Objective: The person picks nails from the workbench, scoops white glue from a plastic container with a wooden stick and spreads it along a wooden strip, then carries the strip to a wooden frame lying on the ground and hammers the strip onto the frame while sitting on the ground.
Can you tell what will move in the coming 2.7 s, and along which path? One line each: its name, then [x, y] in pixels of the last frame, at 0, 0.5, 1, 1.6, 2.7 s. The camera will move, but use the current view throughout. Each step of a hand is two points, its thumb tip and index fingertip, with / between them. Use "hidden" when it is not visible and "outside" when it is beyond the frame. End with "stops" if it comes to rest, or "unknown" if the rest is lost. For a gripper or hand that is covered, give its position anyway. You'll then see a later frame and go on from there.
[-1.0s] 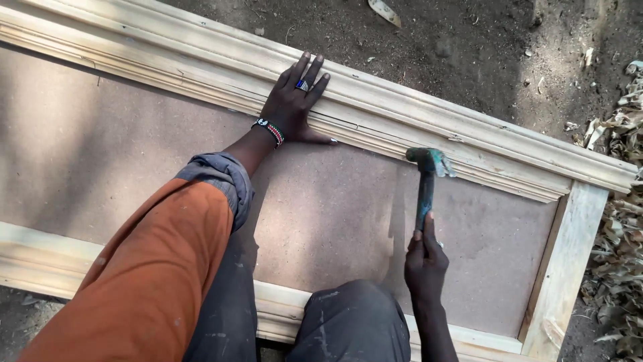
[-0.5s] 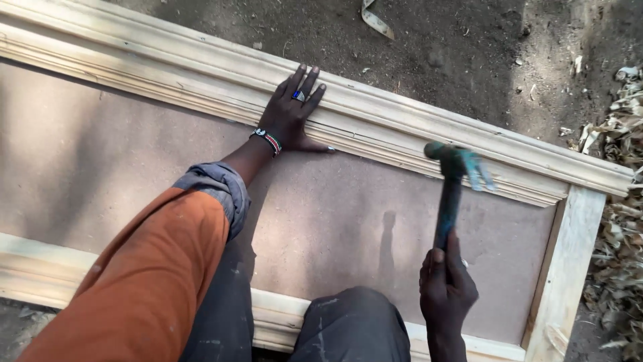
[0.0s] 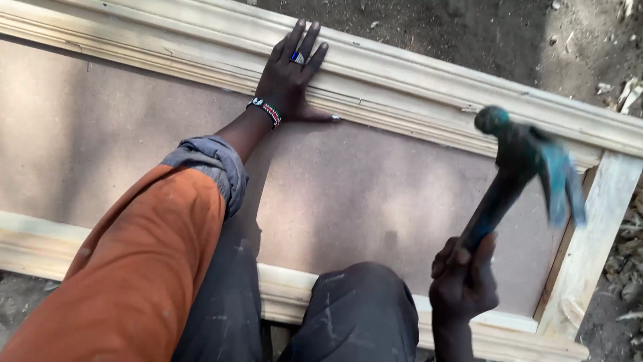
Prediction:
teal claw hammer: [508, 183] [479, 186] [472, 192] [421, 180] [429, 180]
right hand: [462, 249]/[489, 235] [451, 240]/[469, 230] [443, 240]/[466, 232] [417, 228]/[427, 207] [422, 227]/[434, 205]

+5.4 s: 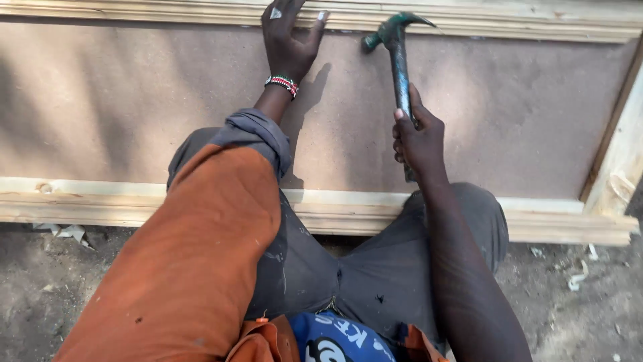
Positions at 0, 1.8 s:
teal claw hammer: [400, 75] [404, 28]
left hand: [325, 13]/outside outside
right hand: [398, 112]/[411, 86] [408, 82]/[420, 52]

